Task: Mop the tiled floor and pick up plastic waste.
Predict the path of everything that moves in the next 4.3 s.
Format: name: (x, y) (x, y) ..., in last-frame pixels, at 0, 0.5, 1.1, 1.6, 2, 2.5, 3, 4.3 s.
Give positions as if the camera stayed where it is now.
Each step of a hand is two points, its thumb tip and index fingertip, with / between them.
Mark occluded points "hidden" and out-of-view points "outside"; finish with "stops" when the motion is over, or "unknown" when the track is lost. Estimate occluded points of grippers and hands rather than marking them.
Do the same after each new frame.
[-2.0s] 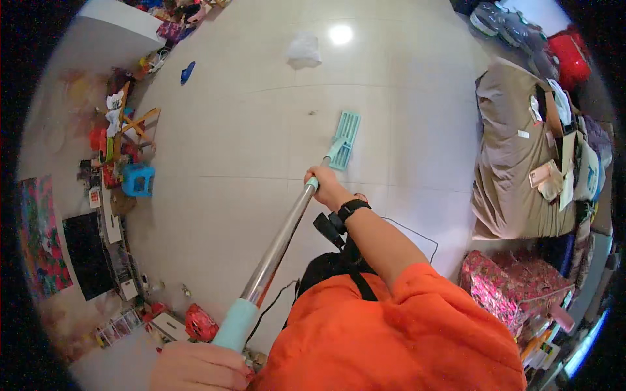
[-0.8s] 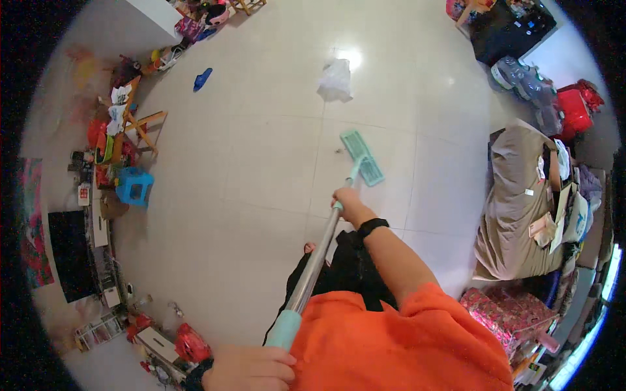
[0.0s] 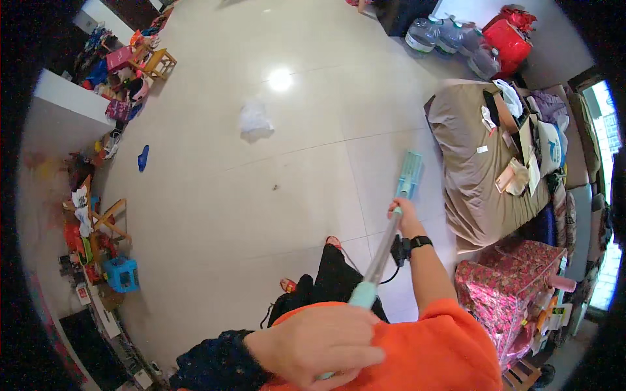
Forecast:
mint green flat mop: (393, 225) (416, 187) (282, 224) (243, 281) (211, 280) (140, 276) (123, 249) (154, 256)
left hand: (362, 368)/(390, 356) (425, 292)/(431, 284) outside/(201, 390) outside outside outside/(104, 385) (82, 329)/(80, 327) (58, 315)/(60, 316)
right hand: (397, 197)/(397, 202) (412, 171)/(412, 175) (285, 218)/(286, 218) (277, 261)/(277, 258) (242, 244)/(244, 244) (174, 252)/(177, 252) (142, 237)/(143, 239) (181, 244)/(181, 246)

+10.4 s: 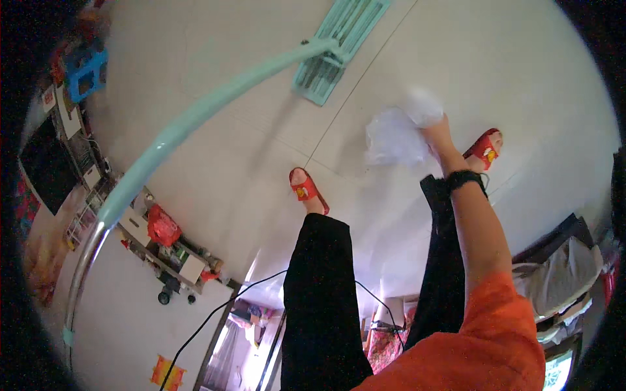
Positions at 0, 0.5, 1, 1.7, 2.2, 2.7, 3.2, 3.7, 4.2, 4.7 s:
mint green flat mop: hidden hidden hidden outside outside outside (373, 384) (372, 378) outside outside
white plastic bag: (403, 132) (494, 179) (448, 371) (407, 375) (366, 369) (366, 353) (387, 330) (392, 327) stops
right hand: (417, 116)/(418, 104) (521, 179)/(514, 161) outside/(469, 378) (409, 383)/(413, 377) (367, 372)/(371, 369) (365, 356)/(368, 353) (384, 335)/(385, 331) (372, 330)/(372, 330) (365, 340)/(362, 340) (369, 350)/(367, 351)

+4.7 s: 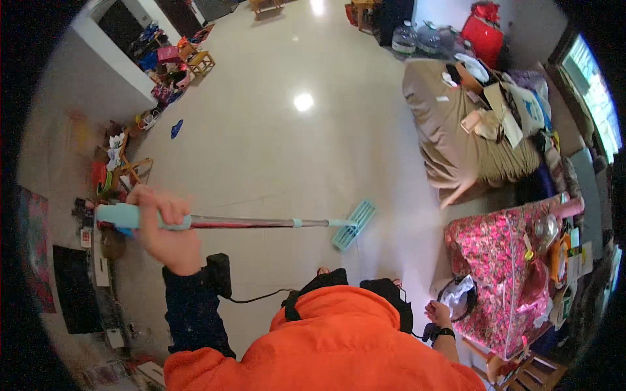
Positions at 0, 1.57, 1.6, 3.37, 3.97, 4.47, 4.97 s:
mint green flat mop: (279, 223) (218, 161) (217, 164) (205, 161) (212, 164) (213, 111) (223, 78)
left hand: (145, 191)/(151, 191) (137, 123)/(139, 121) (138, 125)/(140, 122) (124, 179)/(130, 178) (147, 179)/(151, 179) (163, 104)/(164, 106) (178, 74)/(178, 76)
right hand: (433, 302)/(432, 305) (253, 181)/(255, 184) (254, 182)/(256, 185) (228, 175)/(230, 175) (233, 180)/(234, 181) (228, 135)/(228, 134) (234, 97)/(234, 98)

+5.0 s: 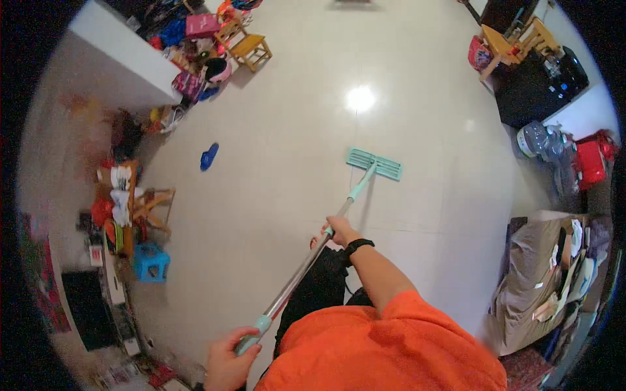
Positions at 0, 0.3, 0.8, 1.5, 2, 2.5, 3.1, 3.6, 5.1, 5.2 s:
mint green flat mop: (323, 241) (310, 193) (354, 103) (384, 31) (398, 5) outside outside outside outside outside
left hand: (259, 355)/(251, 339) (239, 282)/(240, 270) (306, 105)/(306, 101) outside outside outside outside outside outside outside
right hand: (320, 223)/(319, 224) (325, 185)/(325, 187) (352, 120)/(350, 121) (378, 58)/(376, 57) (395, 32)/(394, 33) (410, 14)/(408, 15) (414, 2)/(413, 2) outside (506, 38)/(506, 38) (511, 40)/(511, 41)

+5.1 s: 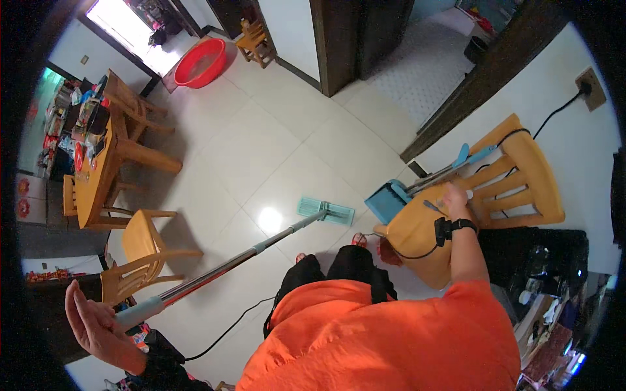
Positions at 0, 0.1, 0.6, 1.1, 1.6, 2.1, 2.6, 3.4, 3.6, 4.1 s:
mint green flat mop: (245, 255) (253, 248) (279, 233) (281, 237) (287, 239) (283, 241) (279, 244) (279, 239) (283, 230) (280, 233)
blue broom with metal handle: (437, 177) (437, 177) (437, 177) (439, 176) (432, 167) (432, 163) (429, 164) (416, 170) (412, 170) (404, 144)
blue long-handled dustpan: (387, 201) (387, 201) (387, 201) (387, 200) (382, 186) (382, 184) (382, 185) (387, 178) stops
left hand: (79, 300)/(73, 282) (75, 292)/(69, 275) (69, 282)/(61, 260) (79, 301)/(67, 280) (83, 314)/(71, 291) (82, 322)/(71, 298) (86, 331)/(71, 306) (83, 331)/(69, 303) (86, 322)/(63, 291) (92, 330)/(67, 307)
right hand: (448, 185)/(449, 188) (457, 180)/(458, 182) (450, 167)/(455, 166) (456, 156)/(458, 165) (451, 149)/(448, 162) (439, 164)/(440, 165) (450, 148)/(452, 150) (444, 166)/(451, 158) (444, 166)/(453, 158) (447, 161)/(457, 159)

